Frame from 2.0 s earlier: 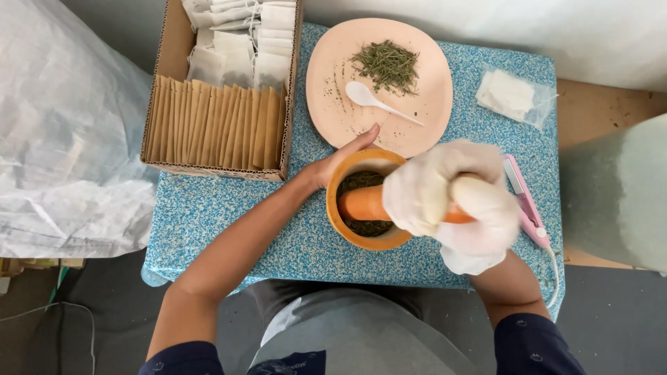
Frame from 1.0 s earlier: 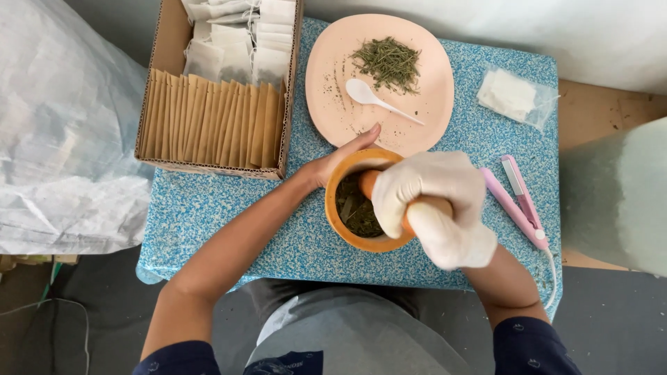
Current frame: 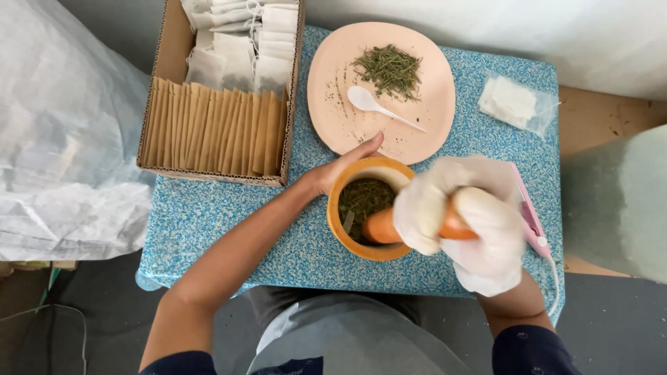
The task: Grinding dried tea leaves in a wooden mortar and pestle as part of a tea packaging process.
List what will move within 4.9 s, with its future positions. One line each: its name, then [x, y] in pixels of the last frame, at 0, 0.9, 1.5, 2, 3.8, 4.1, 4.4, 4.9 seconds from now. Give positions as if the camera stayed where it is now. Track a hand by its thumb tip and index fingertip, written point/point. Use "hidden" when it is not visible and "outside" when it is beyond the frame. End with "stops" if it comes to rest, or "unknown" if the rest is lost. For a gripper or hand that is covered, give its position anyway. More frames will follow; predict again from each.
wooden pestle: [419, 224] [395, 213] [406, 215] [429, 225] [419, 215] [415, 222] [427, 207] [415, 210]
right hand: [440, 195]/[421, 224] [414, 225]/[416, 231] [404, 204]/[399, 243] [416, 207]/[415, 249] [435, 182]/[410, 214] [427, 190]/[414, 226] [434, 179]/[416, 202] [441, 183]/[417, 215]

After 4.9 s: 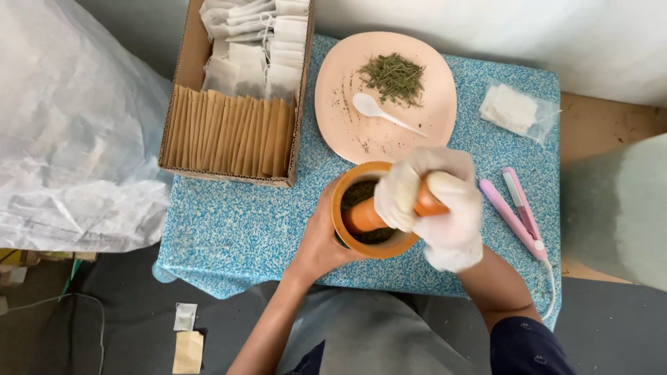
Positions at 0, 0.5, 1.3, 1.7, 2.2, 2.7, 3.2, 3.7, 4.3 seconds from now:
wooden pestle: [398, 206] [408, 199] [411, 213] [402, 207] [407, 204] [400, 211] [393, 181] [398, 193] [392, 201]
left hand: [382, 252]/[335, 169] [382, 246]/[345, 170] [388, 240]/[347, 163] [385, 243]/[347, 169] [384, 245]/[345, 170] [389, 243]/[348, 165] [383, 246]/[346, 169] [388, 245]/[350, 166] [392, 247]/[352, 169]
right hand: [420, 182]/[401, 211] [437, 194]/[408, 233] [398, 188]/[393, 236] [429, 167]/[395, 217] [421, 179]/[395, 223] [397, 174]/[391, 228] [424, 163]/[390, 199] [417, 142]/[388, 193] [391, 214]/[369, 229]

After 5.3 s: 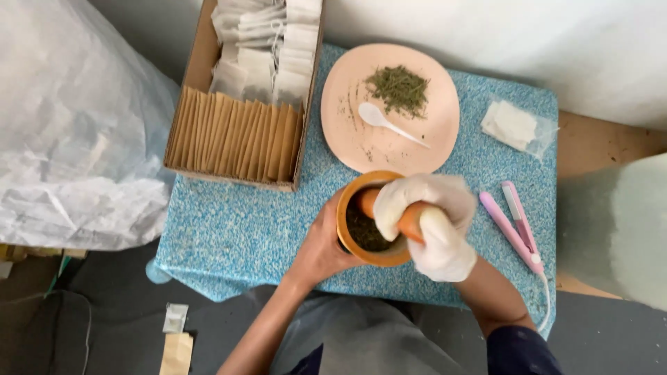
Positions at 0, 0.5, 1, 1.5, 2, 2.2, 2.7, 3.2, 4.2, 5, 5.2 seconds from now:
wooden pestle: [398, 213] [404, 213] [400, 221] [403, 194] [420, 228] [417, 200] [410, 199] [410, 205] [399, 212] [402, 209] [408, 208]
left hand: [392, 256]/[355, 180] [391, 255]/[354, 178] [393, 255]/[353, 178] [391, 254]/[354, 176] [396, 251]/[356, 173] [393, 253]/[358, 175] [379, 296]/[316, 174] [397, 274]/[360, 160] [396, 274]/[352, 163] [397, 275]/[343, 160] [397, 276]/[343, 165]
right hand: [421, 216]/[380, 238] [436, 177]/[405, 220] [408, 200]/[379, 232] [448, 135]/[412, 172] [404, 190]/[395, 243] [445, 158]/[418, 197] [457, 171]/[407, 198] [421, 163]/[405, 195] [432, 173]/[402, 202] [461, 174]/[406, 208] [456, 189]/[396, 212]

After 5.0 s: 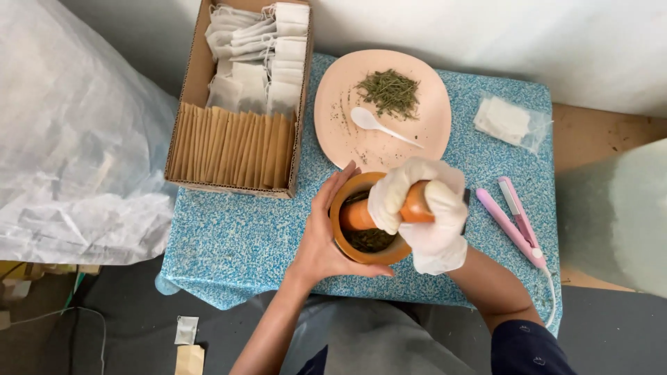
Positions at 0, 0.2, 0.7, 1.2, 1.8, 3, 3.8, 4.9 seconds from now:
wooden pestle: [388, 209] [392, 208] [389, 221] [394, 212] [393, 214] [401, 202] [405, 194] [393, 222]
left hand: [391, 276]/[335, 165] [392, 277]/[336, 170] [385, 279]/[354, 188] [384, 278]/[351, 191] [376, 281]/[349, 189] [373, 280]/[350, 187] [387, 282]/[350, 185] [382, 283]/[347, 187]
right hand: [441, 174]/[393, 209] [433, 188]/[383, 213] [384, 189]/[376, 234] [397, 191]/[386, 228] [446, 188]/[402, 218] [444, 189]/[405, 219] [460, 147]/[418, 175] [425, 225]/[387, 245]

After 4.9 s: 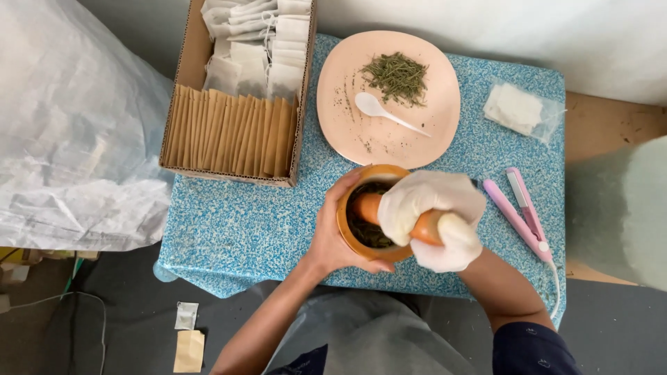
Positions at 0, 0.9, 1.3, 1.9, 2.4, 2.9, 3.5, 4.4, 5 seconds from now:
wooden pestle: [401, 217] [404, 223] [403, 256] [406, 263] [400, 249] [407, 220] [404, 212] [428, 192] [441, 176]
left hand: [386, 277]/[350, 177] [391, 268]/[354, 171] [388, 281]/[356, 198] [385, 279]/[354, 197] [385, 279]/[355, 196] [386, 278]/[346, 166] [359, 267]/[371, 178] [377, 251]/[379, 159] [377, 248]/[388, 164]
right hand: [437, 221]/[393, 240] [461, 178]/[407, 198] [450, 226]/[415, 239] [449, 235]/[417, 245] [451, 210]/[415, 229] [465, 185]/[413, 202] [445, 197]/[402, 220] [444, 189]/[458, 218] [483, 169]/[475, 219]

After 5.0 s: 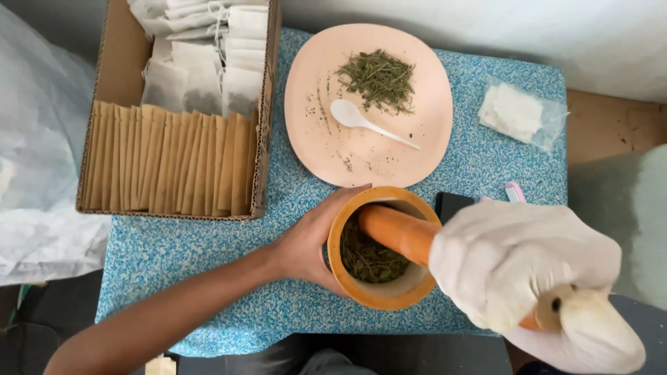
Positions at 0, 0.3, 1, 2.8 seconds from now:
wooden pestle: [448, 255] [444, 271] [423, 270] [441, 262]
left hand: [361, 295]/[372, 191] [340, 296]/[365, 194] [343, 301]/[357, 191] [336, 308]/[350, 185]
right hand: [524, 270]/[498, 316] [499, 306]/[478, 334] [487, 270]/[471, 273] [538, 280]/[556, 284]

